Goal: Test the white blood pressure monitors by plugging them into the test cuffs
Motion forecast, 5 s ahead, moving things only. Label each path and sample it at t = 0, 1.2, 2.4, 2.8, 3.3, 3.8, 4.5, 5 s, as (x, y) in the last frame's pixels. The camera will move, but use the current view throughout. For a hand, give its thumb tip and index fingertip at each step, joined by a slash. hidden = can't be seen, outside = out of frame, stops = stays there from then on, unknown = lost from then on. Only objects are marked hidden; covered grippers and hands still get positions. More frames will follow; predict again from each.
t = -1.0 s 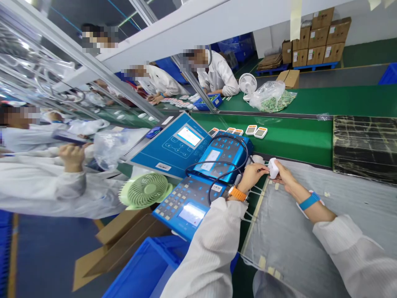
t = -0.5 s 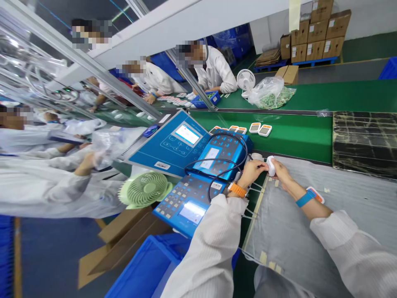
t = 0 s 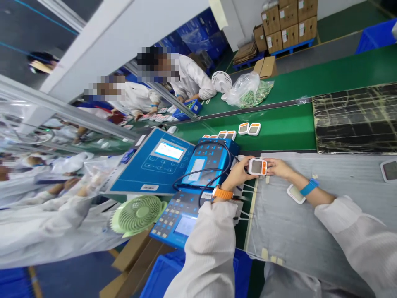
white and orange blood pressure monitor: (244, 128) (335, 197) (326, 197) stops
white and orange blood pressure monitor: (254, 129) (331, 203) (338, 194) stops
white and orange blood pressure monitor: (222, 135) (222, 135) hidden (294, 151) (292, 170) stops
white and orange blood pressure monitor: (230, 136) (230, 136) (255, 133) (309, 161) (318, 173) stops
white and orange blood pressure monitor: (213, 137) (213, 137) (213, 137) (213, 137) (237, 137) (254, 137) (304, 189) (302, 192)
white and orange blood pressure monitor: (206, 137) (206, 137) (206, 137) (206, 137) (233, 136) (251, 135) (304, 198) (274, 205)
left hand: (259, 177)/(256, 159) (350, 225)/(331, 183) (263, 132)/(251, 128) (317, 173)/(300, 151) unknown
right hand: (264, 172)/(261, 162) (312, 152)/(304, 155) (324, 141)/(317, 140) (306, 153)/(299, 149) (305, 149)/(303, 149) (303, 148)/(304, 147) (306, 182)/(304, 177) (268, 224)/(270, 190)

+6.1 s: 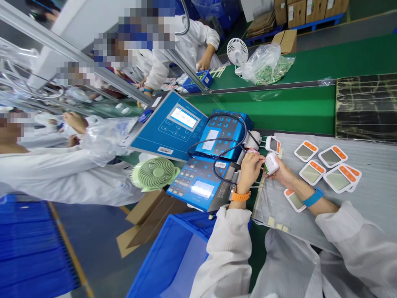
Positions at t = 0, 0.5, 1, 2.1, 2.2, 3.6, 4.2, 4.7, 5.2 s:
white and orange blood pressure monitor: (295, 199) (295, 199) (295, 199) (294, 197) (294, 198) (265, 187) stops
left hand: (263, 160)/(265, 160) (260, 160)/(264, 160) (263, 165)/(264, 167) (267, 169)/(268, 151) (266, 170)/(267, 151) (257, 185)/(259, 184) (259, 190)/(260, 192) (260, 191)/(261, 192) (266, 198)/(259, 179)
right hand: (275, 156)/(264, 161) (272, 158)/(266, 159) (270, 158)/(263, 161) (292, 203)/(286, 189) (296, 209)/(288, 192) (262, 179)/(260, 184) (262, 178)/(259, 184) (263, 178)/(260, 185) (253, 195)/(266, 177)

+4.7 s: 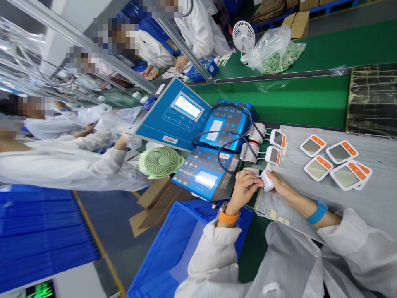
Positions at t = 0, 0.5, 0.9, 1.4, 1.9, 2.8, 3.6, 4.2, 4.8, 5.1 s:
white and orange blood pressure monitor: (347, 175) (347, 175) (347, 175) (347, 175) (348, 174) (349, 173) outside outside outside outside
left hand: (263, 183)/(263, 185) (269, 191)/(262, 172) (266, 186)/(261, 167) (321, 183)/(313, 158) outside (366, 177)/(359, 153) outside outside stops
right hand: (266, 171)/(263, 177) (256, 187)/(269, 170) (274, 196)/(265, 177) outside outside outside outside outside outside outside

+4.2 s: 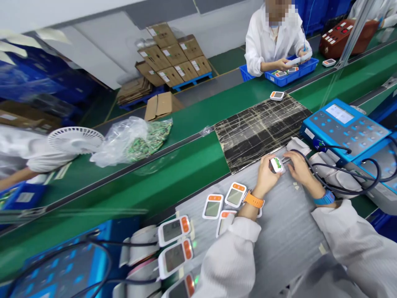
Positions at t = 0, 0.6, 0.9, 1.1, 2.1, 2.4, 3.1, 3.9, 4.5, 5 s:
white and orange blood pressure monitor: (236, 195) (236, 195) (236, 195) (236, 195) (237, 188) (257, 186) (291, 182) (293, 181) stops
left hand: (280, 173)/(277, 157) (280, 174)/(276, 158) (281, 174)/(276, 157) (281, 173)/(276, 157) (248, 187)/(237, 181) (270, 187)/(253, 172) (298, 192)/(286, 175) (300, 192)/(289, 174) stops
right hand: (288, 163)/(281, 160) (287, 163)/(282, 163) (284, 165)/(280, 168) (284, 165)/(280, 168) (284, 159)/(284, 154) (280, 160)/(286, 153) (309, 175)/(299, 171) (299, 171)/(298, 173) (300, 173)/(296, 174) (303, 178)/(300, 182)

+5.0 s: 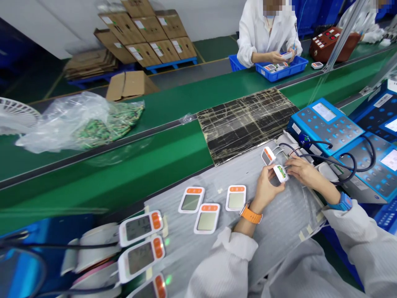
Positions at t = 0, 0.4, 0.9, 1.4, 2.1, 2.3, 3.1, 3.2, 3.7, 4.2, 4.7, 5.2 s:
white and orange blood pressure monitor: (236, 198) (236, 198) (236, 195) (287, 201) (295, 193) (296, 192) (297, 192) (297, 192) (298, 191) (298, 191) (298, 190) (307, 189)
left hand: (285, 184)/(276, 167) (290, 181)/(281, 163) (246, 198)/(235, 185) (293, 208)/(291, 186) (300, 202)/(292, 186) (301, 203)/(293, 186) (302, 203)/(293, 185) (302, 203)/(293, 184) (303, 203)/(293, 184) (304, 202)/(293, 184) (305, 202)/(294, 183) (313, 197)/(308, 178)
right hand: (288, 172)/(285, 175) (292, 171)/(285, 173) (287, 167)/(290, 162) (292, 192)/(290, 193) (305, 185)/(298, 184) (306, 184)/(298, 181) (306, 183)/(303, 184) (306, 183)/(303, 185) (305, 184)/(300, 186) (306, 189)/(301, 189) (309, 190)/(302, 191) (318, 189)/(307, 183)

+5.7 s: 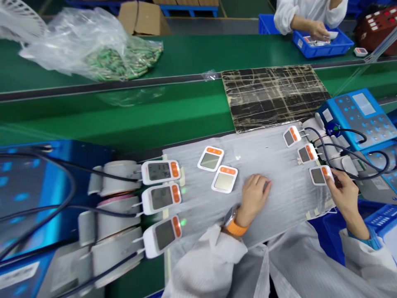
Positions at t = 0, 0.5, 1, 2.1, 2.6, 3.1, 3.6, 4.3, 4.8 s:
white and orange blood pressure monitor: (161, 171) (161, 171) (161, 171) (160, 187) (155, 185) (273, 81) hidden hidden hidden
white and orange blood pressure monitor: (211, 159) (211, 159) (211, 159) (211, 159) (211, 159) (211, 161) (170, 172) (165, 176) (163, 177)
left hand: (270, 182)/(269, 185) (271, 192)/(265, 205) (233, 219)/(225, 230) (154, 193)/(164, 186) (154, 186)/(160, 190) (156, 185)/(161, 184) (155, 178)/(155, 179) (147, 182)/(154, 177) (158, 184)/(159, 183)
right hand: (327, 175)/(326, 170) (273, 175)/(269, 169) (194, 171)/(182, 164) (176, 195)/(172, 178) (181, 189)/(169, 170) (216, 159)/(218, 146) (168, 166)/(165, 169) (164, 169)/(160, 178) (159, 173)/(157, 176)

